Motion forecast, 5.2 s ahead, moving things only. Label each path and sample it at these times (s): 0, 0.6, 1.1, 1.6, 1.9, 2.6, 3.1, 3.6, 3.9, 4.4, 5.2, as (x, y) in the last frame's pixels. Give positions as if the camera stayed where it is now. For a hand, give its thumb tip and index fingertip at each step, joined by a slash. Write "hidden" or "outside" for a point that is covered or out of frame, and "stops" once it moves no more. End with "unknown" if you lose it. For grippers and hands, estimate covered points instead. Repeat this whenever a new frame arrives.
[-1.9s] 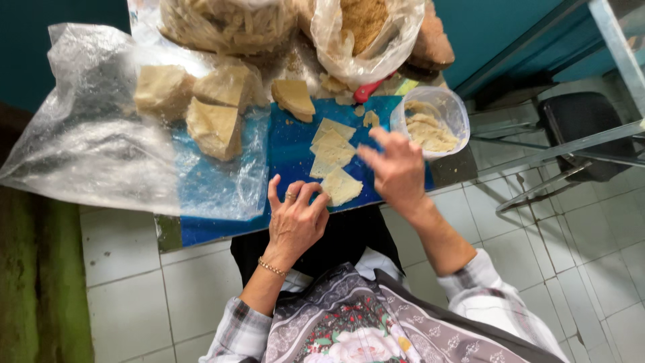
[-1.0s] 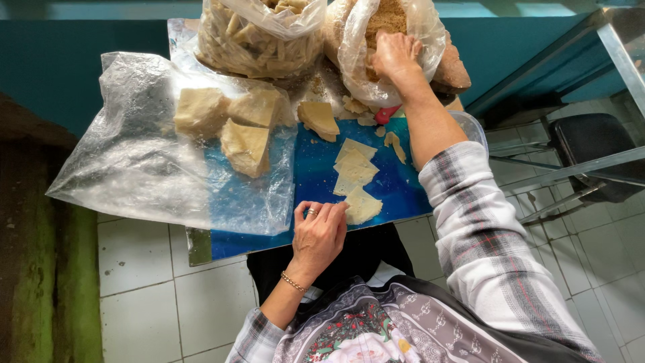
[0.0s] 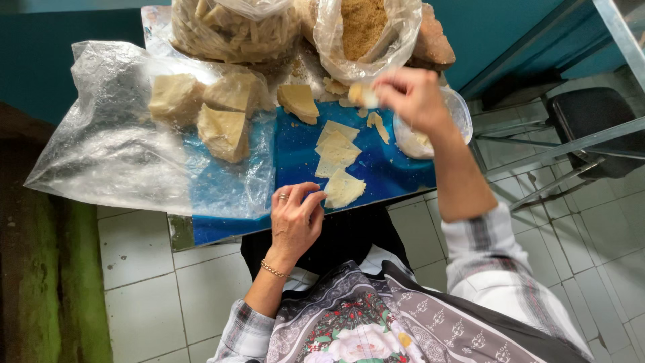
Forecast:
white plastic spoon: (365, 96) (343, 190) (351, 171) (352, 27) (350, 41) stops
thin pale pastry wrapper: (344, 190) (339, 194) (341, 191) (343, 190) (340, 191) (339, 193) (338, 191) (336, 190) (349, 194) (372, 188) (371, 184)
left hand: (317, 206)/(323, 196) (328, 211)/(340, 191) (324, 208)/(321, 199) (328, 203)/(320, 201) (327, 203)/(320, 202) (327, 205)/(320, 204) (338, 206)/(334, 201) (324, 203)/(323, 196) (322, 203)/(322, 196) (348, 202)/(347, 198) (366, 191)/(365, 192)
right hand: (381, 90)/(377, 89) (358, 188)/(349, 178) (364, 160)/(359, 153) (364, 32)/(367, 22) (358, 185)/(362, 179) (352, 198)/(357, 192) (345, 211)/(345, 197) (343, 206)/(334, 198) (364, 203)/(357, 196) (373, 195)/(375, 191) (375, 191)/(379, 187)

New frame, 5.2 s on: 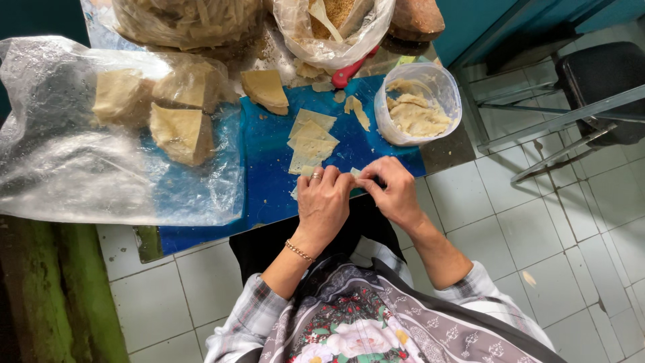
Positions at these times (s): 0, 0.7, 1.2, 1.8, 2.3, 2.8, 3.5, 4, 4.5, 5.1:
white plastic spoon: (321, 14) (321, 14) (321, 14) (330, 10) (335, 8) (335, 11) (329, 173) (338, 150) (330, 96) (319, 20)
thin pale pastry wrapper: (299, 188) (299, 188) (295, 193) (289, 199) (277, 201) (287, 201) (308, 210) (305, 199) (297, 200) (310, 195)
left hand: (350, 184)/(348, 185) (353, 180)/(352, 173) (339, 177)/(343, 170) (304, 191)/(301, 184) (306, 190)/(303, 185) (305, 199)/(308, 184) (310, 197)/(317, 178) (297, 199)/(295, 186) (306, 194)/(299, 193) (312, 197)/(305, 188)
right hand: (360, 183)/(364, 179) (362, 179)/(362, 174) (360, 181)/(358, 165) unknown

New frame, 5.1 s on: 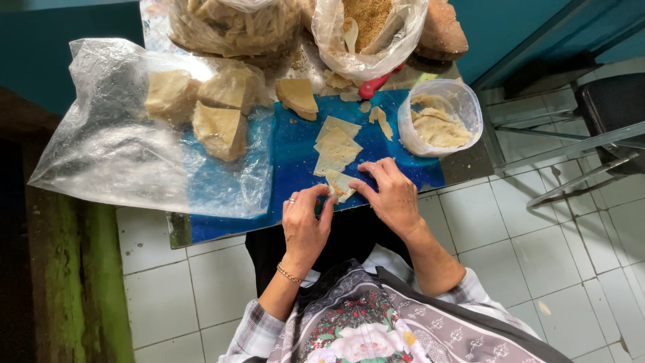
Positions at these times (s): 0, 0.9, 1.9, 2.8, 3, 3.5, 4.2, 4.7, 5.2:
right hand: (352, 185)/(361, 172) (342, 200)/(340, 190) (342, 198)/(340, 190) (343, 194)/(348, 191) (349, 202)/(344, 195) (351, 184)/(349, 180) (366, 191)/(343, 182) (348, 198)/(348, 191) (348, 191)/(345, 183)

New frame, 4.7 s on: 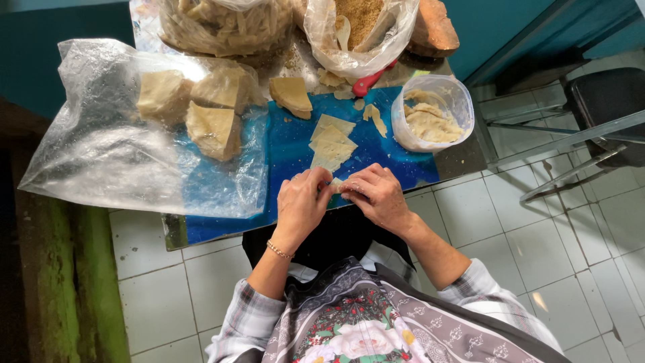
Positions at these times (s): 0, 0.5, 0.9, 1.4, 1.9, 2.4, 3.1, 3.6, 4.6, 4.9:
thin pale pastry wrapper: (324, 161) (324, 161) (324, 161) (330, 162) (331, 171) (332, 181) stops
left hand: (334, 189)/(329, 185) (333, 190)/(332, 181) (323, 178)/(324, 168) (323, 166)/(317, 165) (320, 175)/(316, 171) (314, 195)/(317, 189) stops
right hand: (344, 196)/(344, 189) (345, 188)/(342, 181) (342, 181)/(338, 167) unknown

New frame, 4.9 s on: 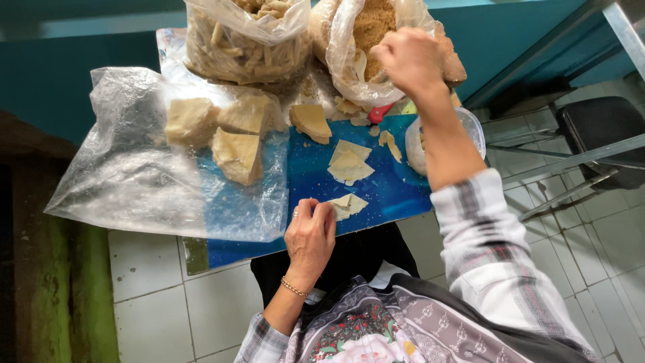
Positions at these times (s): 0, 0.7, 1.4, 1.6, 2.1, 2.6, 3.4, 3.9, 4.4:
white plastic spoon: (360, 65) (366, 54) (372, 124) (350, 191) (349, 197) (393, 60) (370, 58) stops
left hand: (331, 213)/(329, 209) (335, 216)/(331, 214) (325, 211)/(324, 204) (326, 213)/(329, 203) (340, 217)/(342, 204) (325, 215)/(315, 204) (326, 212)/(320, 205) (331, 216)/(334, 210) (332, 215)/(330, 214)
right hand: (379, 53)/(383, 56) (381, 42)/(381, 41) (390, 120)/(388, 117) (367, 178)/(365, 176) (369, 194)/(361, 187) (415, 60)/(413, 58) (356, 204)/(360, 199) (344, 221)/(341, 205) (343, 219)/(343, 214)

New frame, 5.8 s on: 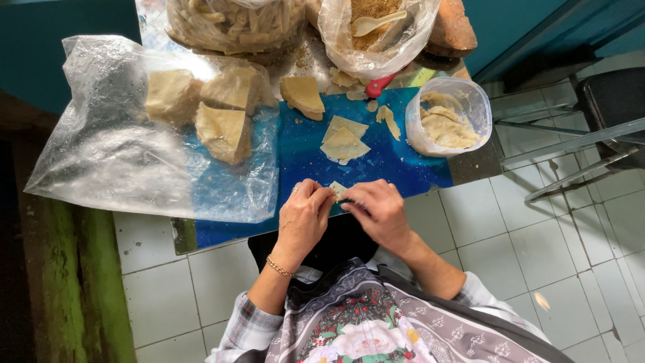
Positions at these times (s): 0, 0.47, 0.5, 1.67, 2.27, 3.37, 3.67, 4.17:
white plastic spoon: (372, 23) (372, 23) (372, 23) (372, 23) (365, 36) (371, 91) (352, 170) (358, 174)
thin pale pastry wrapper: (345, 147) (345, 147) (345, 147) (352, 147) (346, 152) (330, 177) stops
left hand: (334, 196)/(331, 194) (332, 194)/(332, 192) (332, 192)/(331, 190) (353, 178)/(350, 156) (332, 158)/(322, 156) (313, 188)/(321, 171) (314, 190)/(316, 168) (318, 191)/(336, 184)
right hand: (346, 205)/(349, 195) (347, 185)/(347, 180) (344, 190)/(345, 183) outside (385, 29)/(381, 26) (389, 86)/(386, 82) (365, 163)/(363, 160) (373, 168)/(372, 165)

